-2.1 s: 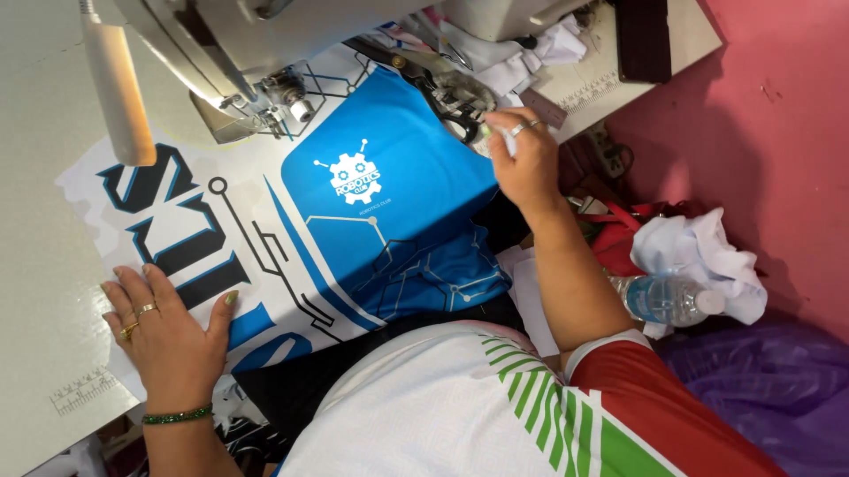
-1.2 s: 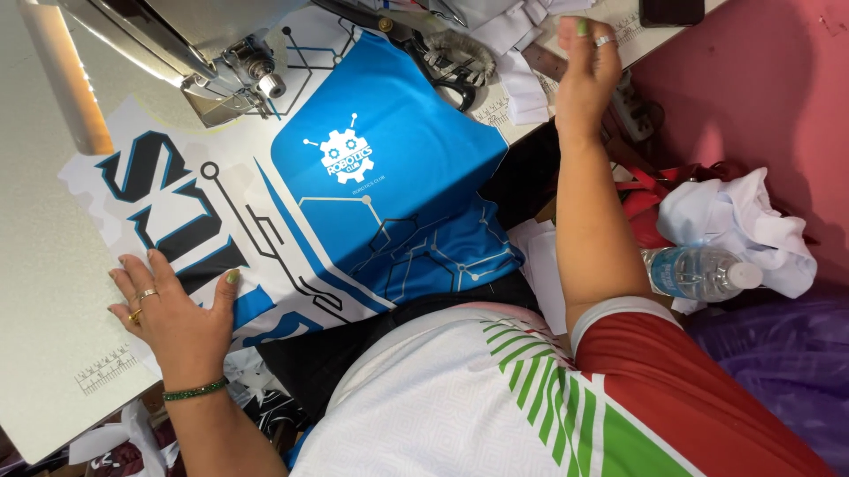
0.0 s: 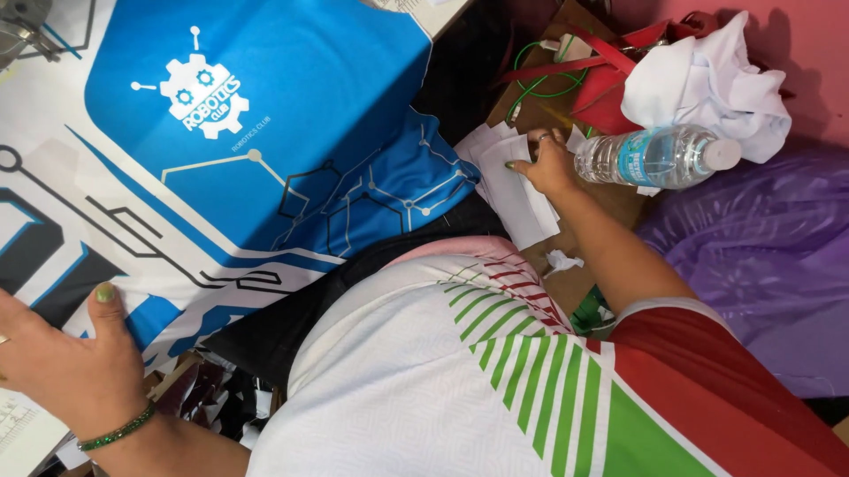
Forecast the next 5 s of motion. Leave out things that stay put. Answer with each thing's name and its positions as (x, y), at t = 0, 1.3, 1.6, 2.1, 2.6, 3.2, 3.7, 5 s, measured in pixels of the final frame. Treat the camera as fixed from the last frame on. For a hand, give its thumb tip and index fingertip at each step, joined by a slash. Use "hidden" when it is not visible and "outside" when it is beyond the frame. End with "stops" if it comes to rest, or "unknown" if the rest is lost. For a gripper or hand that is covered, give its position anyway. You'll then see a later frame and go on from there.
white rectangular fabric strip: (520, 189) (527, 157) (109, 331) (60, 244) (61, 246) (17, 205) (18, 193) outside
left hand: (112, 283)/outside (54, 294)/outside (177, 240)/(66, 174) (20, 139)/(8, 126) (29, 125)/(34, 131) (16, 135)/outside (11, 127)/outside outside
right hand: (511, 166)/(529, 145) (548, 97)/(549, 90) (180, 177)/(175, 173) (60, 31)/(48, 11) (72, 65)/(34, 42) (49, 78)/(36, 102) (61, 45)/(72, 61) (47, 64)/(23, 54)

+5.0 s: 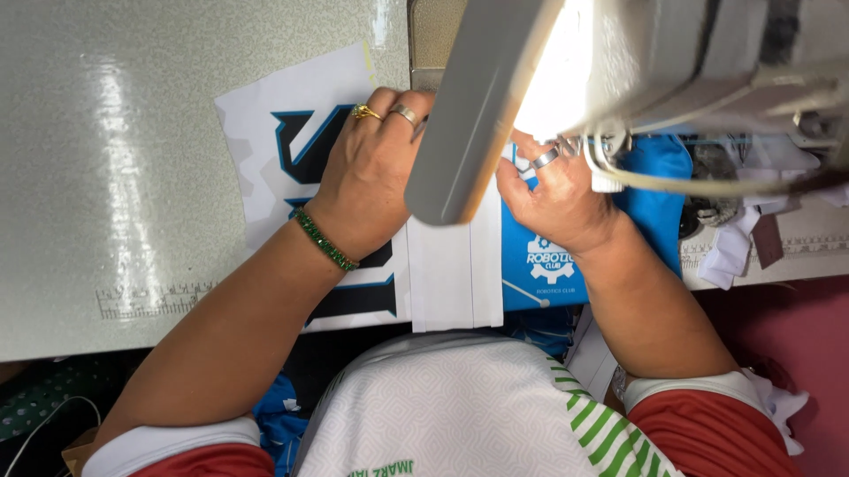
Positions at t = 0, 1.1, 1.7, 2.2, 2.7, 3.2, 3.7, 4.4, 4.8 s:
blue and white printed jersey panel: (501, 265) (500, 272) (504, 266) (503, 261) (504, 276) (493, 328) stops
white rectangular fabric strip: (455, 238) (470, 219) (472, 217) (473, 201) (483, 194) (474, 194) (477, 200) (474, 206) (473, 211)
left hand: (436, 133)/(440, 108) (471, 212)/(473, 134) (466, 208)/(475, 130) (465, 193)/(473, 118) (459, 242)/(472, 224) (454, 241)/(446, 242) (442, 256)/(465, 253) (453, 262)/(475, 255) (447, 266)/(473, 262)
right hand: (507, 152)/(511, 145) (494, 167)/(503, 129) (492, 168)/(502, 125) (499, 161)/(503, 113) (641, 194)/(679, 154) (497, 277)/(496, 248) (507, 266)/(498, 266) (513, 265)/(505, 261) (522, 267)/(503, 262)

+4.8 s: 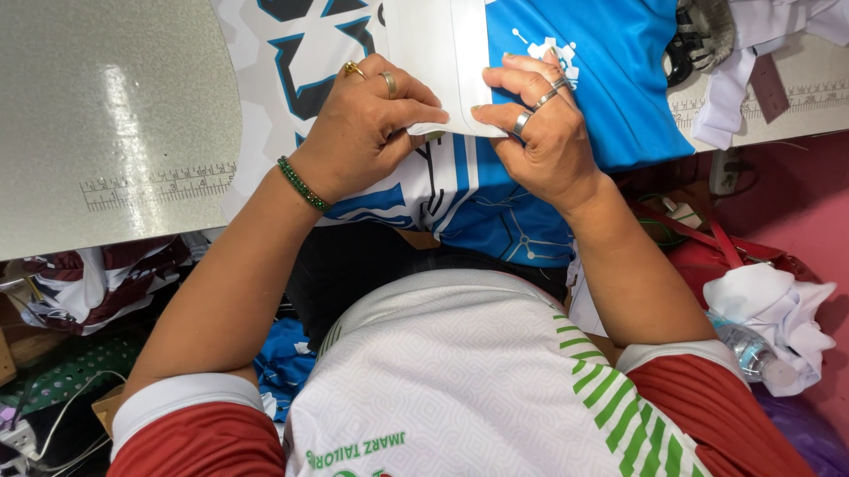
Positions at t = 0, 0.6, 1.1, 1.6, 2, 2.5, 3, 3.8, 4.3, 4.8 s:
blue and white printed jersey panel: (464, 152) (464, 152) (461, 140) (454, 101) (447, 50) (447, 58) (447, 48) (450, 48) (446, 29) (441, 18)
white rectangular fabric strip: (439, 60) (442, 64) (435, 39) (445, 21) (455, 5) outside outside outside outside outside
left hand: (421, 129)/(445, 115) (424, 130)/(448, 112) (415, 132)/(444, 118) (410, 100)/(442, 73) (414, 38)/(404, 27) (427, 5)/(428, 4) outside (429, 29)/(440, 0) outside outside
right hand: (500, 126)/(478, 116) (502, 123)/(478, 114) (496, 124)/(477, 116) (504, 80)/(479, 73) (495, 24)/(476, 15) outside outside (483, 4)/outside outside outside

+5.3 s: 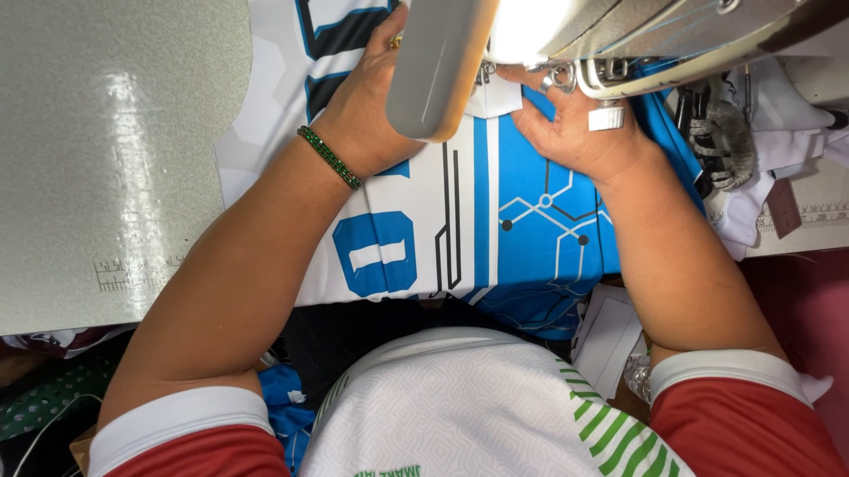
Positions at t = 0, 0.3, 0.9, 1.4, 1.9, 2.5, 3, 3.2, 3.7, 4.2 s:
blue and white printed jersey panel: (480, 148) (481, 147) (474, 159) (453, 163) (407, 166) (377, 162) (382, 160) (361, 172) (348, 155) (353, 164)
white rectangular fabric strip: (494, 93) (492, 93) (483, 90) (464, 79) (476, 82) (474, 81) (477, 78) (482, 87) (484, 97) (485, 102)
left hand: (449, 88)/(451, 91) (446, 89)/(439, 102) (451, 132)/(459, 94) (325, 242)/(274, 158) (271, 182)/(176, 105) (220, 120)/(133, 29) (328, 89)/(278, 25) (468, 149)/(475, 101) (467, 151)/(483, 87) (471, 162)/(484, 91)
right hand: (514, 102)/(503, 68) (514, 101)/(503, 70) (521, 84)/(496, 57) (512, 93)/(510, 76) (512, 112)/(520, 55) (489, 155)/(508, 62) (503, 150)/(517, 66) (502, 141)/(499, 93) stops

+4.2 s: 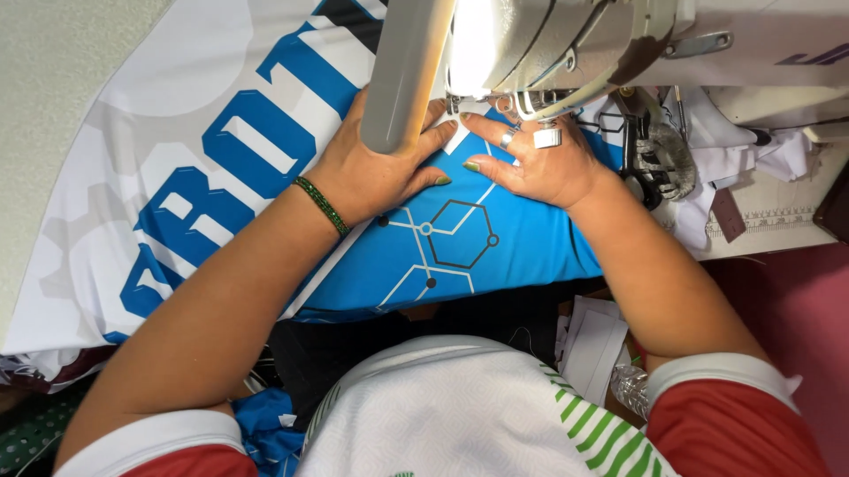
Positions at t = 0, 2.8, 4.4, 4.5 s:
blue and white printed jersey panel: (338, 186) (367, 178) (337, 133) (330, 109)
white rectangular fabric strip: (454, 130) (449, 86) (526, 132) (519, 150)
left hand: (444, 182)/(453, 120) (439, 174)/(456, 117) (267, 46)/outside unknown

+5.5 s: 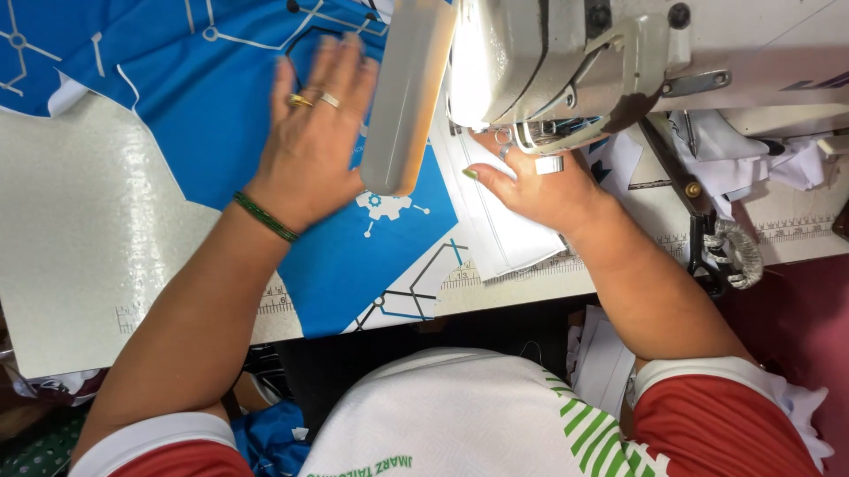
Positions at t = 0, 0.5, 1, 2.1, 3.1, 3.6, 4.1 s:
blue and white printed jersey panel: (279, 133) (288, 126) (289, 123) (304, 141) (307, 125) (295, 111) (286, 89)
white rectangular fabric strip: (500, 212) (501, 211) (503, 212) (492, 196) (486, 195) (477, 181) (473, 163)
left hand: (400, 173)/(377, 76) (435, 211)/(455, 147) (439, 204)/(456, 142) (370, 152)/(382, 59) (456, 243)/(447, 180) (449, 214)/(441, 152) (452, 186)/(447, 126)
right hand: (470, 170)/(477, 134) (472, 172)/(476, 134) (476, 172)/(485, 134) (525, 157)/(526, 144) (493, 250)/(481, 228) (488, 223)/(477, 202) (496, 203)/(473, 186)

